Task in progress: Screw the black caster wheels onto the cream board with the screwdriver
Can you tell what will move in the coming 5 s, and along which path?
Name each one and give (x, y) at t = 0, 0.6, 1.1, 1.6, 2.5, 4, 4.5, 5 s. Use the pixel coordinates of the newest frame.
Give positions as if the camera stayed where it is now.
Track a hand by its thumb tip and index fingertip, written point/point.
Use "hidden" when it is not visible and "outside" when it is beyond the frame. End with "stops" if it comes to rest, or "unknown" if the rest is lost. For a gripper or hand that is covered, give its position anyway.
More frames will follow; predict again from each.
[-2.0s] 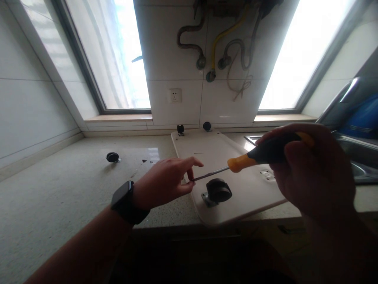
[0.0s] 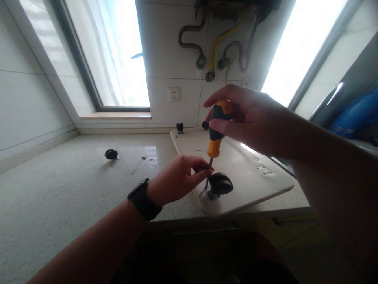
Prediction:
left hand: (215, 173)/(214, 175) (214, 168)/(217, 164) (220, 169)/(217, 168) (221, 171)/(218, 169) (219, 172)/(220, 174) (218, 173)/(219, 171) (217, 173)/(220, 171) (217, 173)/(218, 177)
right hand: (210, 125)/(206, 110) (205, 129)/(205, 107) (209, 124)/(208, 104) (207, 122)/(229, 117) (207, 122)/(224, 110) (207, 119)/(213, 113) (201, 124)/(227, 119) unknown

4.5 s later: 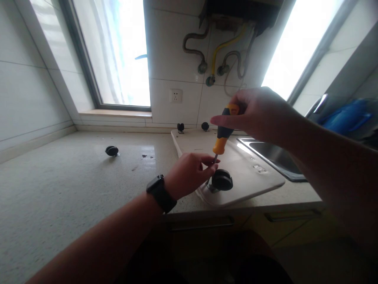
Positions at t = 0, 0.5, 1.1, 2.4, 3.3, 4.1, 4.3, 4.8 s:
yellow and black screwdriver: (221, 140) (222, 140) (223, 140) (226, 139) (227, 138) (256, 113) (306, 126) (296, 162)
black caster wheel: (221, 181) (221, 181) (221, 181) (221, 181) (221, 181) (221, 181) (223, 182) (214, 184)
left hand: (219, 167)/(222, 166) (220, 166)/(220, 170) (221, 165)/(220, 170) (219, 166)/(223, 166) (218, 166)/(215, 167) (226, 168)/(208, 163) (241, 190)/(229, 173) (215, 190)/(232, 171)

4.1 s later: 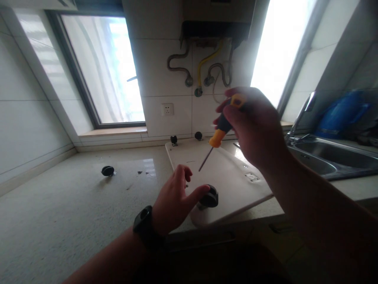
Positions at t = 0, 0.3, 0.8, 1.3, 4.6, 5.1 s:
yellow and black screwdriver: (220, 133) (267, 141) (280, 170) (286, 184) hidden hidden
black caster wheel: (209, 197) (209, 197) (201, 199) (197, 201) (168, 183) (168, 183)
left hand: (206, 185)/(192, 178) (223, 207)/(213, 187) (196, 209)/(214, 186) (202, 214)/(188, 193) (144, 170)/(142, 167) (146, 173)/(146, 172)
right hand: (222, 108)/(228, 96) (277, 117)/(288, 108) unknown

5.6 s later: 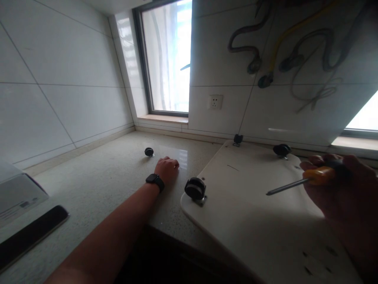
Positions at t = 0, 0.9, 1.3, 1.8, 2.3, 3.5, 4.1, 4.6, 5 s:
yellow and black screwdriver: (320, 175) (315, 176) (315, 180) (312, 182) (311, 183) (299, 185) (304, 175) (276, 157) (241, 154)
small dark screw: hidden hidden (237, 196) (239, 199) (235, 197) (225, 194) (226, 193) (222, 201) (204, 201)
left hand: (179, 166)/(180, 168) (228, 187)/(222, 177) (246, 208)/(233, 196) (249, 211)/(234, 199) (243, 205)/(230, 196) (241, 206)/(220, 189) (223, 182)/(213, 181) (200, 204)/(206, 191) (195, 200)/(205, 193)
right hand: (339, 152)/(331, 163) (360, 158)/(341, 162) (367, 172)/(351, 168) (363, 176)/(345, 169) (358, 178)/(344, 166) (329, 187)/(332, 170) (332, 165)/(337, 156) (281, 137)/(302, 126) (240, 139)/(256, 127)

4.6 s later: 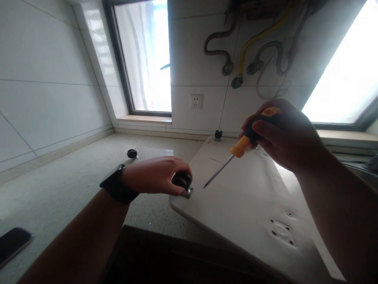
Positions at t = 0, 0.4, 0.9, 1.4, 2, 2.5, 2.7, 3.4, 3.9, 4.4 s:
yellow and black screwdriver: (245, 143) (218, 143) (212, 144) (210, 145) (205, 146) (206, 144) (204, 145) (202, 146) (204, 147) (199, 146)
small dark screw: (205, 187) (189, 189) (188, 190) (187, 191) hidden hidden hidden hidden hidden hidden
left hand: (186, 194)/(191, 182) (181, 191)/(190, 184) (199, 178)/(200, 175) (201, 176)/(200, 177) (204, 178)/(198, 179) (201, 175)/(199, 179) (201, 177)/(198, 181) (200, 172)/(205, 173) (204, 175)/(201, 173) (198, 171)/(205, 172)
right hand: (247, 125)/(262, 115) (216, 129)/(229, 118) (209, 130)/(221, 118) (206, 131)/(219, 117) (197, 133)/(212, 116) (211, 128)/(203, 111) (206, 129)/(199, 113) (205, 131)/(194, 117) (189, 130)/(210, 120) (197, 136)/(195, 118)

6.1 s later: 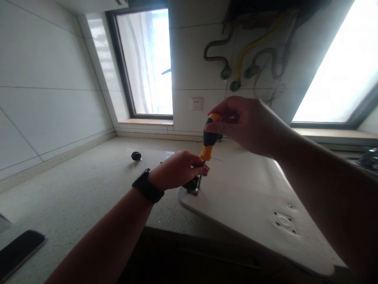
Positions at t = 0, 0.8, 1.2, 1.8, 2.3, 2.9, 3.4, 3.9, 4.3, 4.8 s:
left hand: (210, 171)/(210, 174) (210, 171)/(206, 176) (212, 170)/(205, 169) (213, 169)/(208, 170) (212, 170)/(203, 171) (213, 170)/(203, 171) (211, 169)/(204, 172) (209, 168)/(209, 171) (212, 170)/(205, 173) (210, 169)/(202, 174)
right hand: (204, 128)/(210, 120) (204, 134)/(209, 122) (201, 129)/(216, 121) (199, 136)/(219, 126) (208, 130)/(197, 120) (196, 126)/(214, 124) (201, 136)/(203, 122) (204, 135)/(194, 118) unknown

